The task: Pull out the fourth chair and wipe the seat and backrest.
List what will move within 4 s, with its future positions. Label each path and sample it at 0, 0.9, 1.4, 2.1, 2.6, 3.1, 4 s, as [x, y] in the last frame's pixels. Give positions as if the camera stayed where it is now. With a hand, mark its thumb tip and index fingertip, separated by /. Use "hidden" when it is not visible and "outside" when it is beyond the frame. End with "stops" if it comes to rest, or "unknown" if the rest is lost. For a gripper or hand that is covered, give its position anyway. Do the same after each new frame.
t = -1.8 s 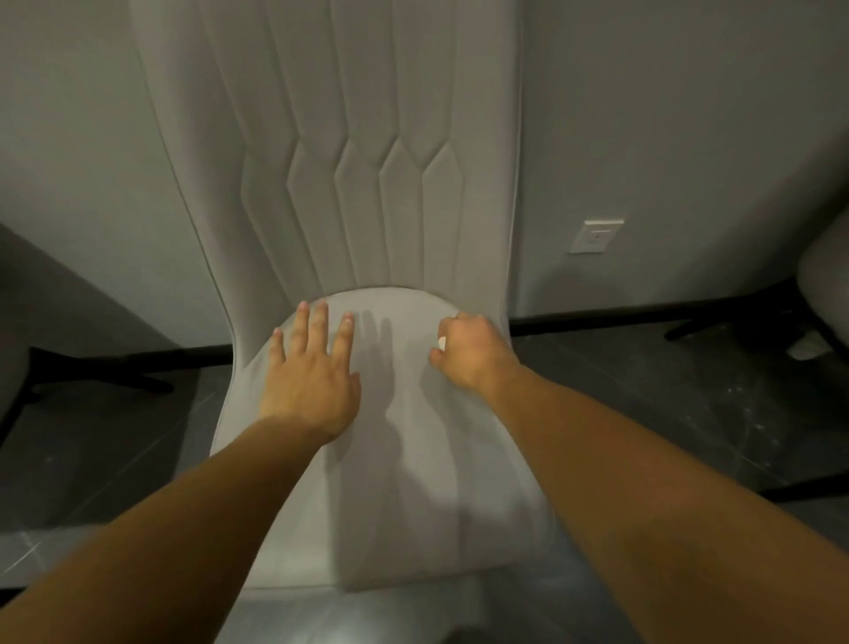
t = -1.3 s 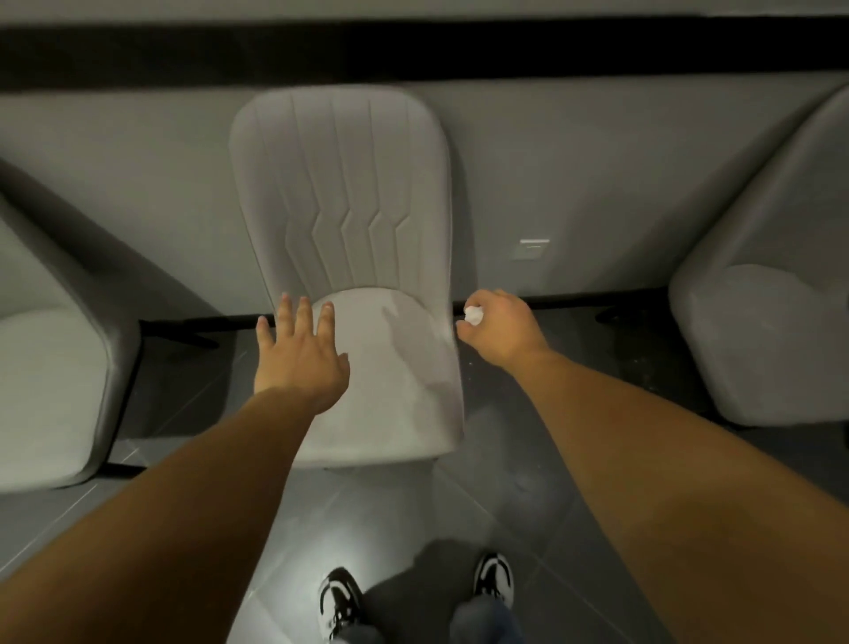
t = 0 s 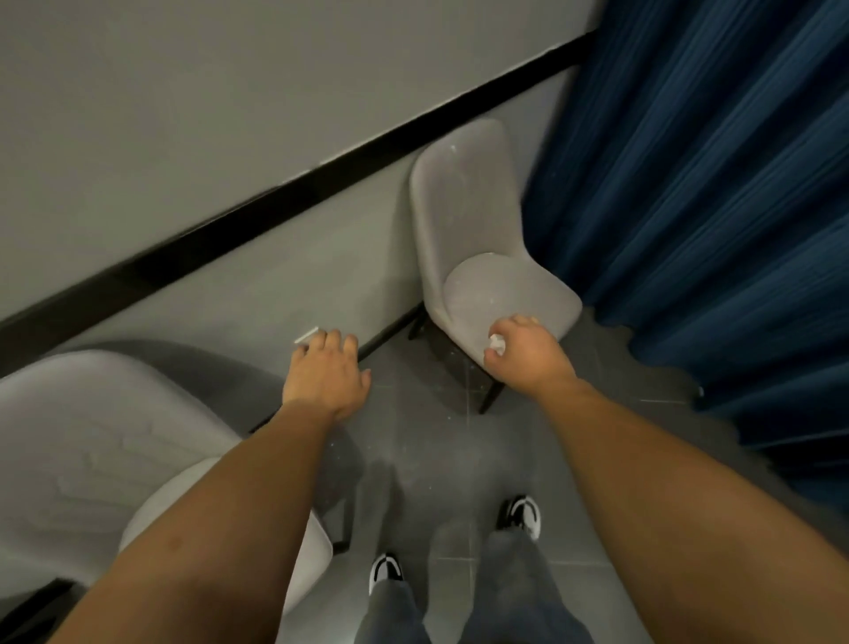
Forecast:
white cloth: [497, 344] [636, 242] [597, 224] [565, 231] [494, 265] [458, 279] [455, 304]
left hand: [367, 368]/[347, 348] [577, 246]/[550, 231] [530, 263]/[502, 256] [547, 262]/[515, 259] [493, 309]/[466, 312] [445, 291]/[418, 298] [441, 241]/[419, 247]
right hand: [490, 348]/[493, 337] [636, 243]/[630, 241] [595, 223]/[591, 222] [564, 231]/[560, 234] [494, 274]/[485, 266] [458, 292]/[452, 277] [460, 315]/[445, 308]

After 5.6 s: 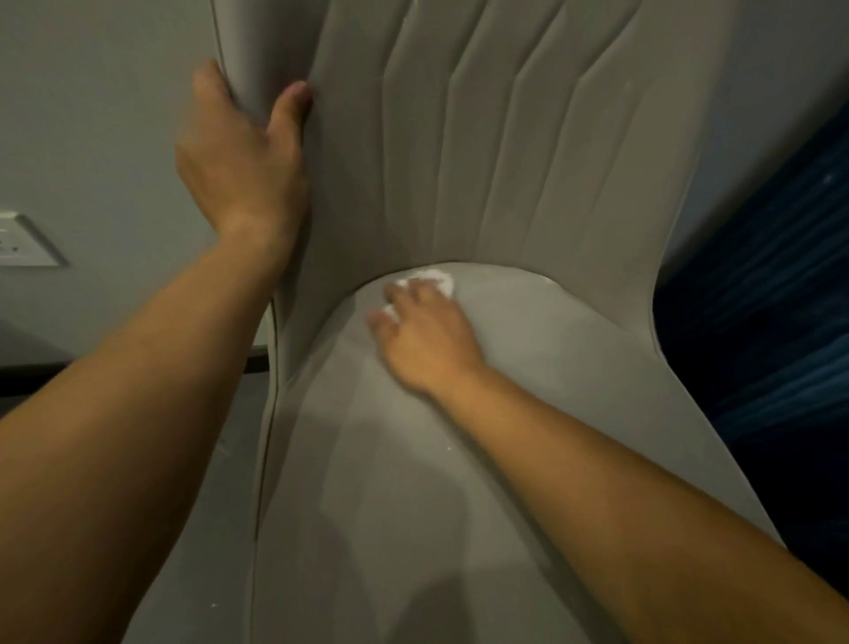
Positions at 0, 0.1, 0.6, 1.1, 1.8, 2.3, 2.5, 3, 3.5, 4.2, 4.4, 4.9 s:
white cloth: [421, 288] [364, 329] [542, 320] hidden hidden hidden [581, 483] outside outside outside outside outside
left hand: [293, 75]/[238, 102] [293, 75]/[237, 96] [290, 78]/[232, 79] unknown
right hand: [380, 307]/[389, 303] [318, 374]/[330, 337] [500, 342]/[509, 310] unknown

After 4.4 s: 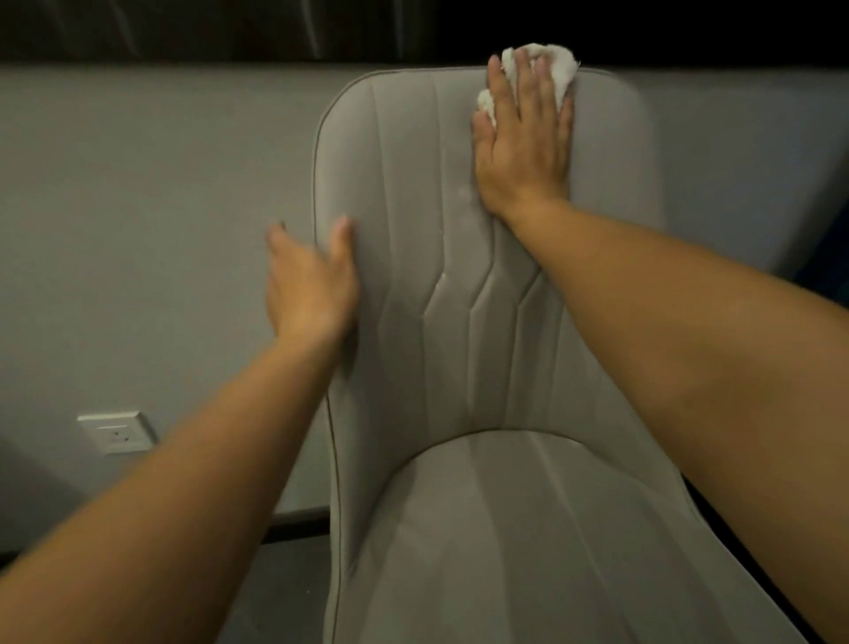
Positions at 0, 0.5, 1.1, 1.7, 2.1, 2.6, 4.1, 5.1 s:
white cloth: [531, 76] [530, 79] [480, 133] [384, 295] [525, 214] [599, 202] [298, 320] [596, 291]
left hand: [339, 220]/[280, 226] [342, 109]/[321, 150] [327, 109]/[318, 149] [326, 110]/[320, 145] [332, 113]/[316, 146] [341, 158]/[315, 186] [389, 451]/[350, 461] [381, 450]/[339, 469]
right hand: [481, 113]/[500, 62] [482, 109]/[499, 61] [449, 184]/[454, 133] [339, 329]/[352, 286] [503, 257]/[503, 212] [543, 234]/[576, 192] [318, 361]/[298, 339] [552, 320]/[570, 284]

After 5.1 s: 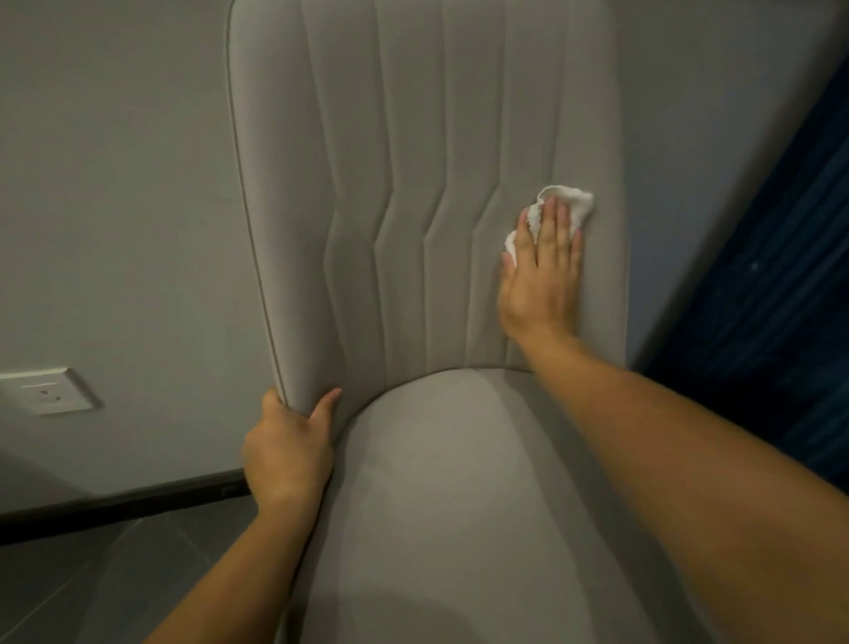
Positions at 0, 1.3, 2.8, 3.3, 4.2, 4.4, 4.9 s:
white cloth: [553, 216] [534, 279] [367, 436] [421, 405] [505, 361] [510, 385] [494, 379]
left hand: [333, 389]/[290, 411] [332, 387]/[295, 417] [331, 384]/[294, 412] [331, 385]/[292, 411] [333, 384]/[292, 411] [332, 383]/[290, 408] [326, 396]/[268, 393]
right hand: [508, 249]/[527, 211] [480, 280]/[519, 261] [400, 448]/[360, 400] [405, 445]/[399, 395] [512, 385]/[494, 364] [501, 385]/[499, 372] [491, 388]/[488, 376]

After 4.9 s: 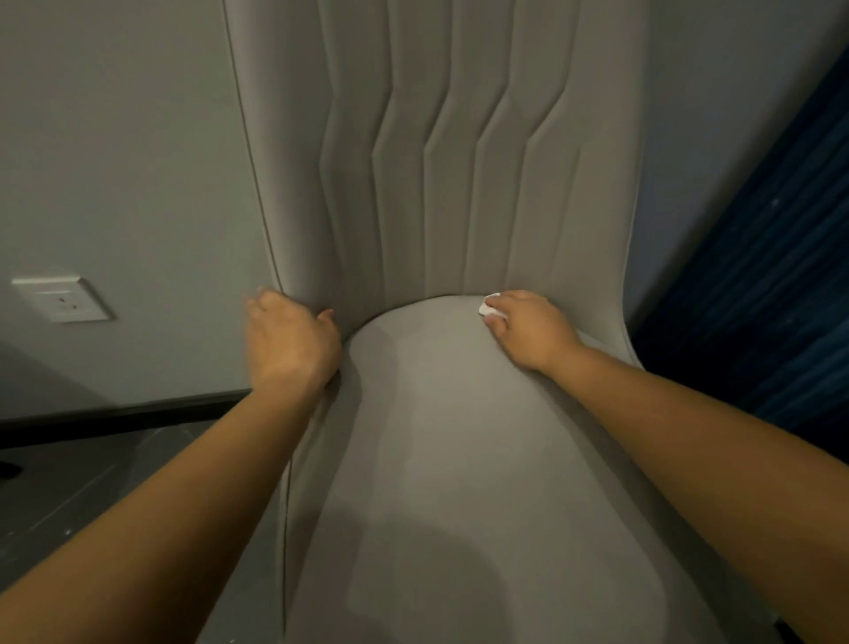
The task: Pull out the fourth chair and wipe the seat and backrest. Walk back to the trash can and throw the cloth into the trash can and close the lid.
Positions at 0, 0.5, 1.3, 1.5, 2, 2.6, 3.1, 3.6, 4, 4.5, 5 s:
white cloth: [491, 307] [471, 303] [489, 336] [490, 295] hidden hidden hidden hidden hidden hidden hidden
left hand: [324, 308]/[269, 303] [424, 339]/[396, 292] [372, 386]/[347, 387] [265, 363]/[246, 367] unknown
right hand: [487, 314]/[486, 305] [450, 316]/[451, 308] [491, 323]/[500, 330] [482, 280]/[503, 298] unknown

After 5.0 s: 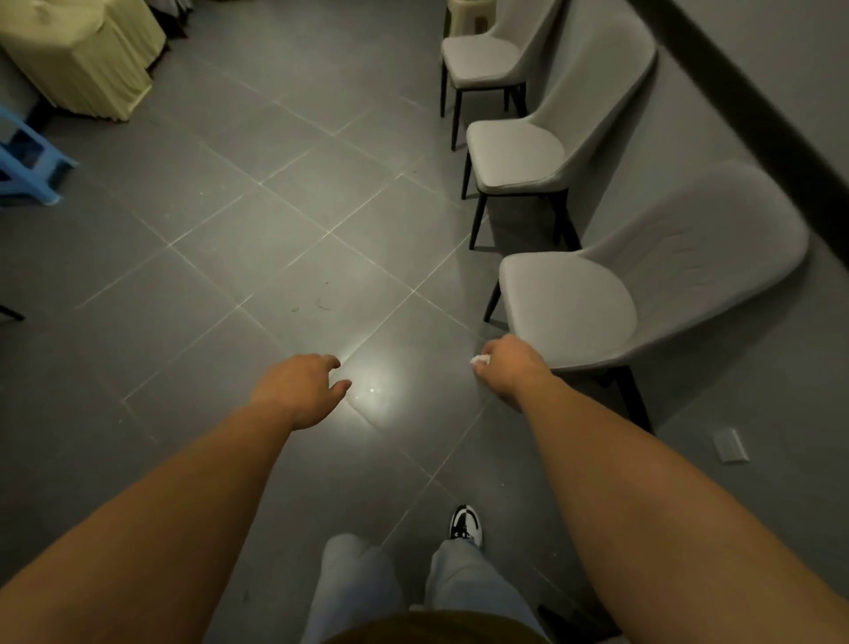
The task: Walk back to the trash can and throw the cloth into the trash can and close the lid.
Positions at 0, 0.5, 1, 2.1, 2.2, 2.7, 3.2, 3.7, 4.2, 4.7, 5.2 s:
white cloth: [480, 360] [418, 274] [408, 196] [417, 64] [412, 60] [418, 20] outside outside outside outside outside
left hand: [348, 376]/[335, 358] [300, 299]/[287, 291] [315, 200]/[308, 197] [349, 69]/[342, 72] [348, 57]/[342, 61] [360, 23]/[355, 27] outside outside outside outside outside
right hand: [478, 358]/[488, 361] [417, 269]/[425, 277] [402, 193]/[414, 200] [414, 59]/[422, 69] [408, 54]/[417, 64] [415, 17]/[422, 26] outside/[435, 2] outside outside outside outside

